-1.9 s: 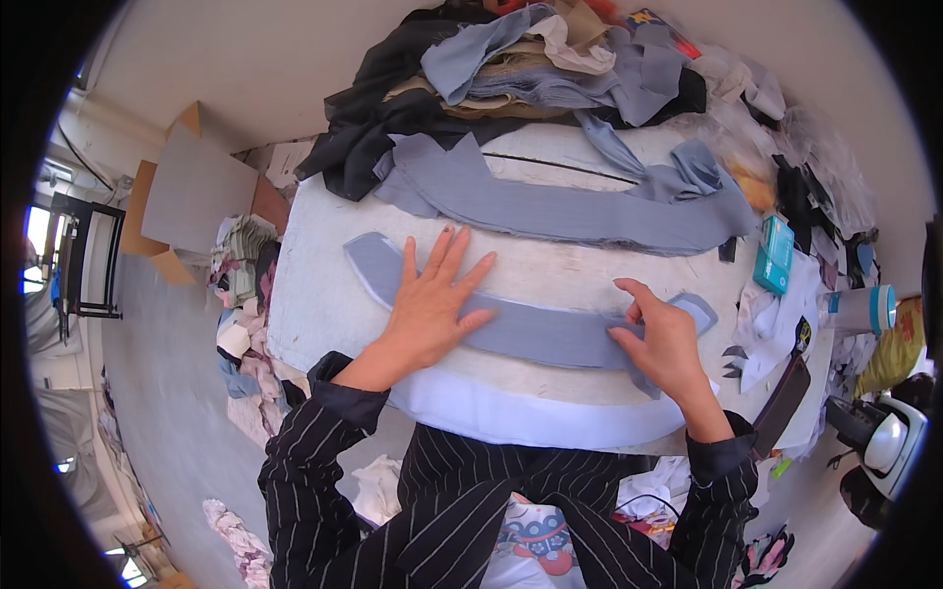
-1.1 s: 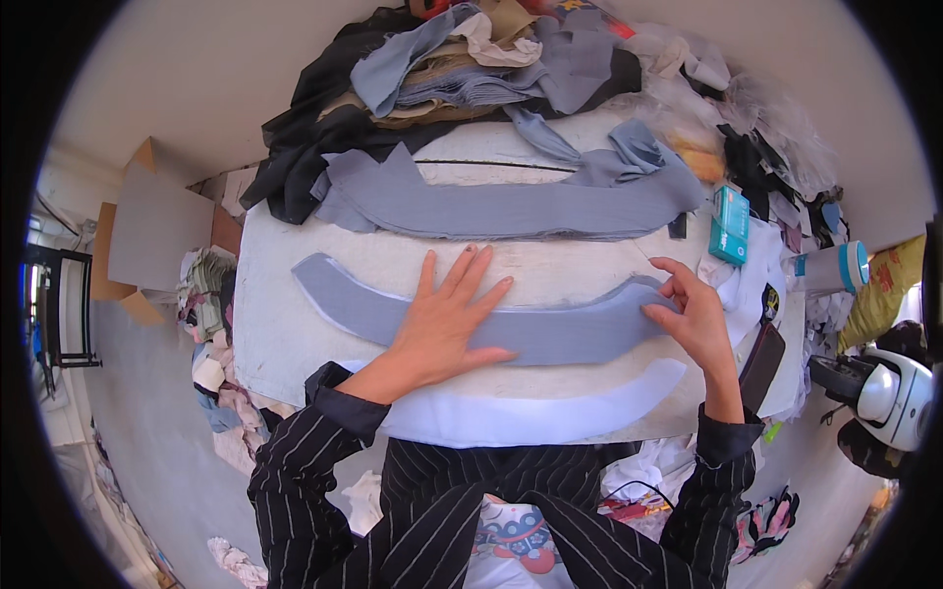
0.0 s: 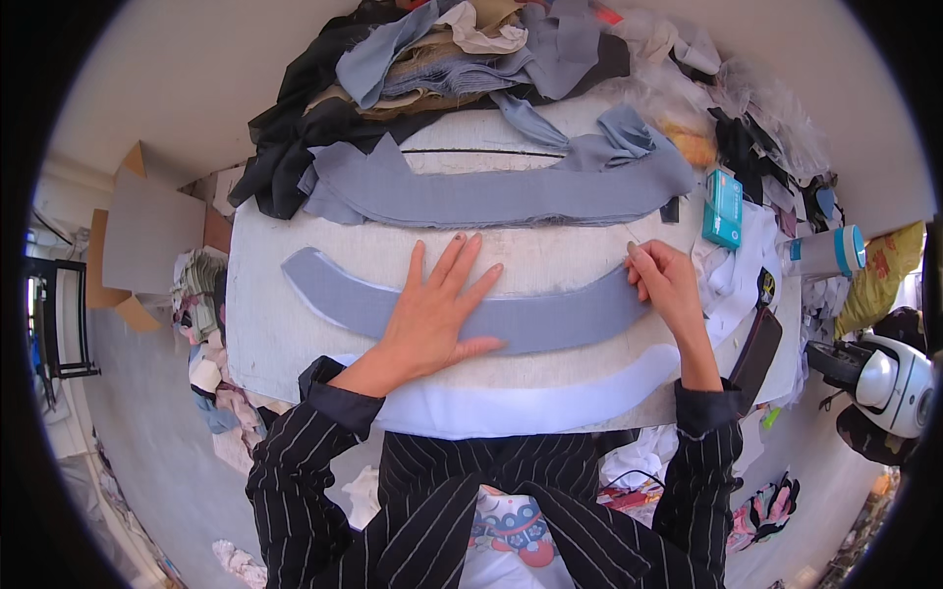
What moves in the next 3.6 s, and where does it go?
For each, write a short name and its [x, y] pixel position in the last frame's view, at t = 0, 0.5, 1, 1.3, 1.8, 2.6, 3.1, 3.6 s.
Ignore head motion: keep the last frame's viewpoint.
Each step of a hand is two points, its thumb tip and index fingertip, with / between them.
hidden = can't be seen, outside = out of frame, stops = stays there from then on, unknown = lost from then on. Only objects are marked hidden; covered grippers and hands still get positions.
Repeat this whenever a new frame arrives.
gray curved fabric strip: [474, 324] [462, 304] [462, 304] [462, 304] [462, 304] [462, 304] [462, 304] hidden
white sheer interfacing strip: [501, 411] [501, 411] [476, 399] [498, 390] [770, 405] [570, 414] [453, 344] [452, 317]
right hand: [633, 248]/[629, 267] [506, 380]/[510, 366] [392, 378]/[401, 358] [475, 384]/[473, 381] [863, 446]/[858, 429] [533, 394]/[527, 363] [542, 379]/[534, 336] [527, 341]/[520, 302]

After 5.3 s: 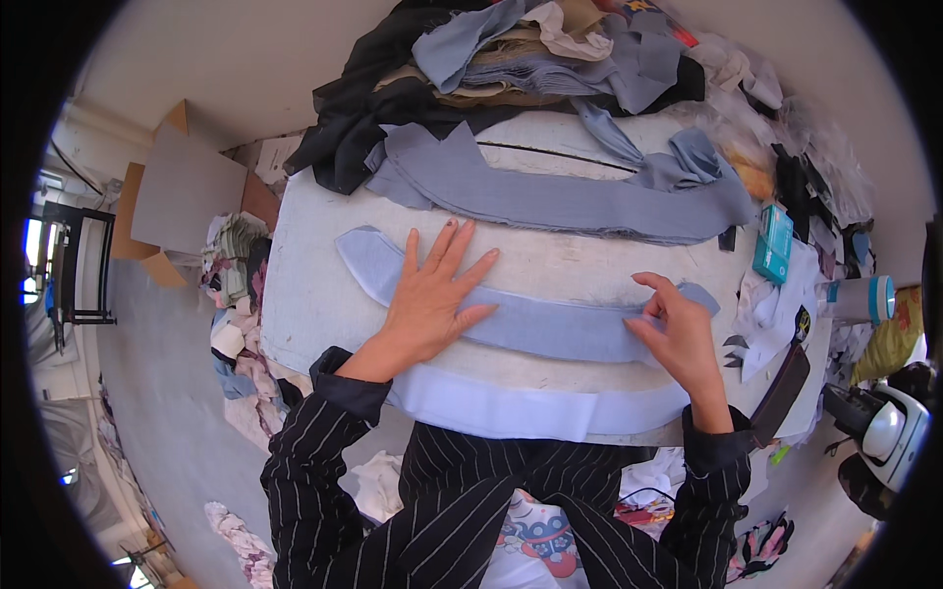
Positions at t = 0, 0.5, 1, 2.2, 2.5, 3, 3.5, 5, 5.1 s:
white sheer interfacing strip: [530, 325] [536, 325] [540, 324] [512, 318] [512, 318] [512, 318] [512, 318] hidden hidden
gray curved fabric strip: [557, 202] [557, 202] [557, 202] [557, 202] [557, 202] [590, 200] [603, 203] [506, 316] [508, 315]
right hand: [633, 327]/[638, 282] [653, 332]/[658, 288] [684, 319]/[697, 279] [713, 275]/[706, 273] [582, 237]/[582, 223] [452, 169]/[462, 163] [451, 181]/[446, 154] [574, 374]/[574, 317] [572, 372]/[571, 314]

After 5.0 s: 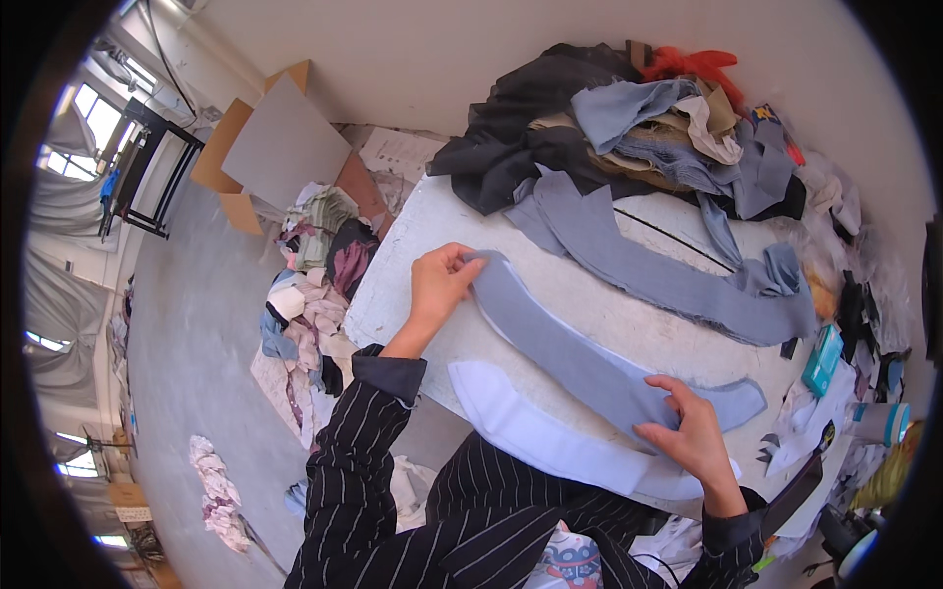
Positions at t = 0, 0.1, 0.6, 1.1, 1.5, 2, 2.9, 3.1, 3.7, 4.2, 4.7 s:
gray curved fabric strip: [586, 368] [588, 367] [595, 379] [591, 375] [597, 383] [595, 384] [603, 380] [605, 382] [597, 363] stops
left hand: [481, 262]/[478, 261] [481, 262]/[475, 260] [527, 289]/[530, 254] [575, 337]/[588, 294] [581, 347]/[594, 307] [620, 388]/[647, 341] unknown
right hand: [639, 434]/[652, 385] [638, 432]/[651, 382] [646, 418]/[655, 369] [649, 403]/[660, 357] [687, 413]/[701, 369] [680, 401]/[696, 359] [738, 410]/[762, 370] [755, 403]/[777, 376] [711, 396]/[712, 390] [516, 408]/[521, 401] [541, 402]/[540, 396]

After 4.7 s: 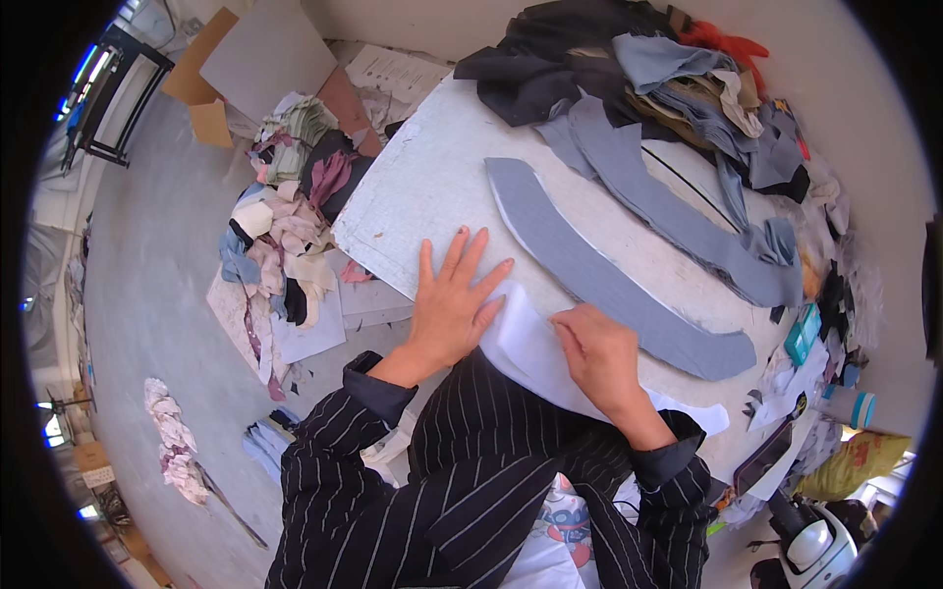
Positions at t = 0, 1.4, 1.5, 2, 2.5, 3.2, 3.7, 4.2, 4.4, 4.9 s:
white sheer interfacing strip: [575, 386] [646, 417] [655, 421] [751, 460] [664, 413] [579, 314] [588, 296] [596, 302] [593, 303] [604, 314]
left hand: [498, 303]/[508, 264] [483, 315]/[486, 267] [477, 311]/[476, 263] [575, 397]/[594, 366] [640, 361]/[646, 349] [506, 203]/[499, 208] [489, 185]/[477, 186] [518, 188]/[511, 159] [549, 215]/[553, 176] [617, 292]/[635, 253]
right hand: [558, 329]/[556, 323] [788, 464]/[786, 452] [807, 510]/[806, 502] [740, 397]/[747, 387] [655, 375]/[675, 345] [655, 365]/[665, 319] [665, 345]/[672, 304] [664, 339]/[676, 299] stops

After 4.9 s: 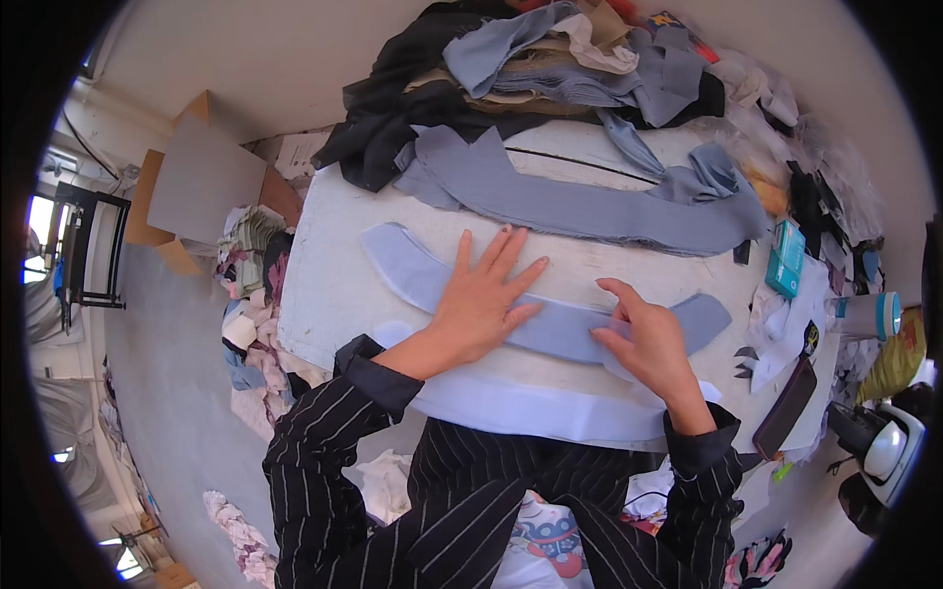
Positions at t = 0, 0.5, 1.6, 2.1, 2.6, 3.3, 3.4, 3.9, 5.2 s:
gray curved fabric strip: [578, 209] [578, 209] [578, 209] [578, 209] [578, 209] [616, 212] [616, 212] [606, 214] [535, 324]
left hand: [532, 308]/[541, 260] [541, 309]/[551, 261] [563, 339]/[585, 288] [560, 340]/[583, 291] [571, 341]/[589, 287] [448, 231]/[456, 222] [451, 212]/[463, 208] [469, 169]/[491, 154] [386, 239]/[377, 245]
right hand: [605, 336]/[605, 285] [654, 335]/[662, 287] [701, 327]/[723, 292] [712, 326]/[732, 296] [713, 277]/[713, 275] [493, 170]/[498, 166] [498, 166]/[501, 161] [549, 231]/[541, 155] [612, 361]/[614, 312]

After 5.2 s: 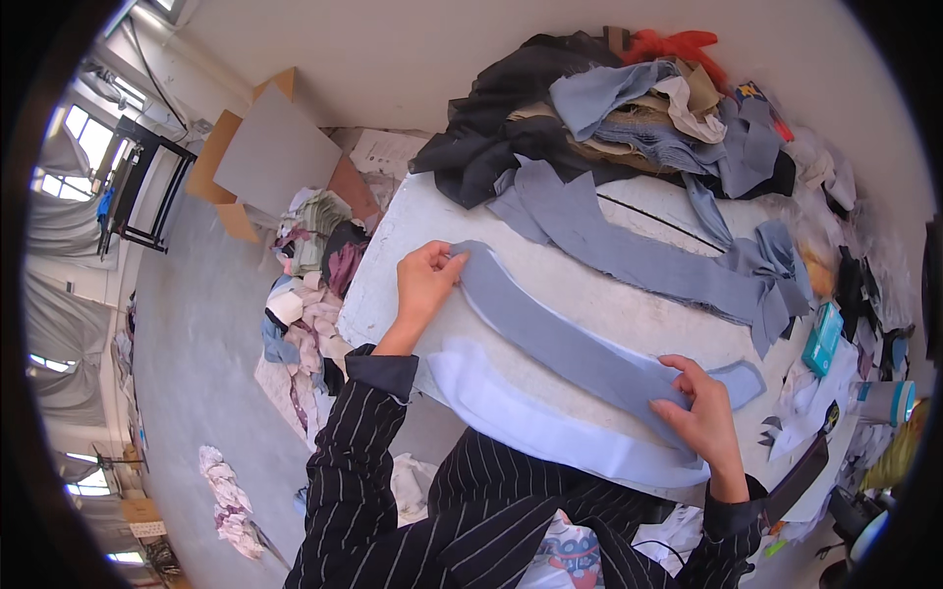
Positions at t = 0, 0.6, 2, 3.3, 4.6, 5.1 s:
left hand: [465, 255]/[454, 259] [533, 299]/[532, 257] [610, 385]/[633, 332] [617, 401]/[653, 354] [614, 363]/[634, 308] [458, 263]/[463, 258]
right hand: [655, 411]/[666, 366] [661, 410]/[672, 359] [717, 416]/[731, 373] [748, 379]/[767, 365] [769, 261]/[766, 257] [575, 234]/[586, 222]

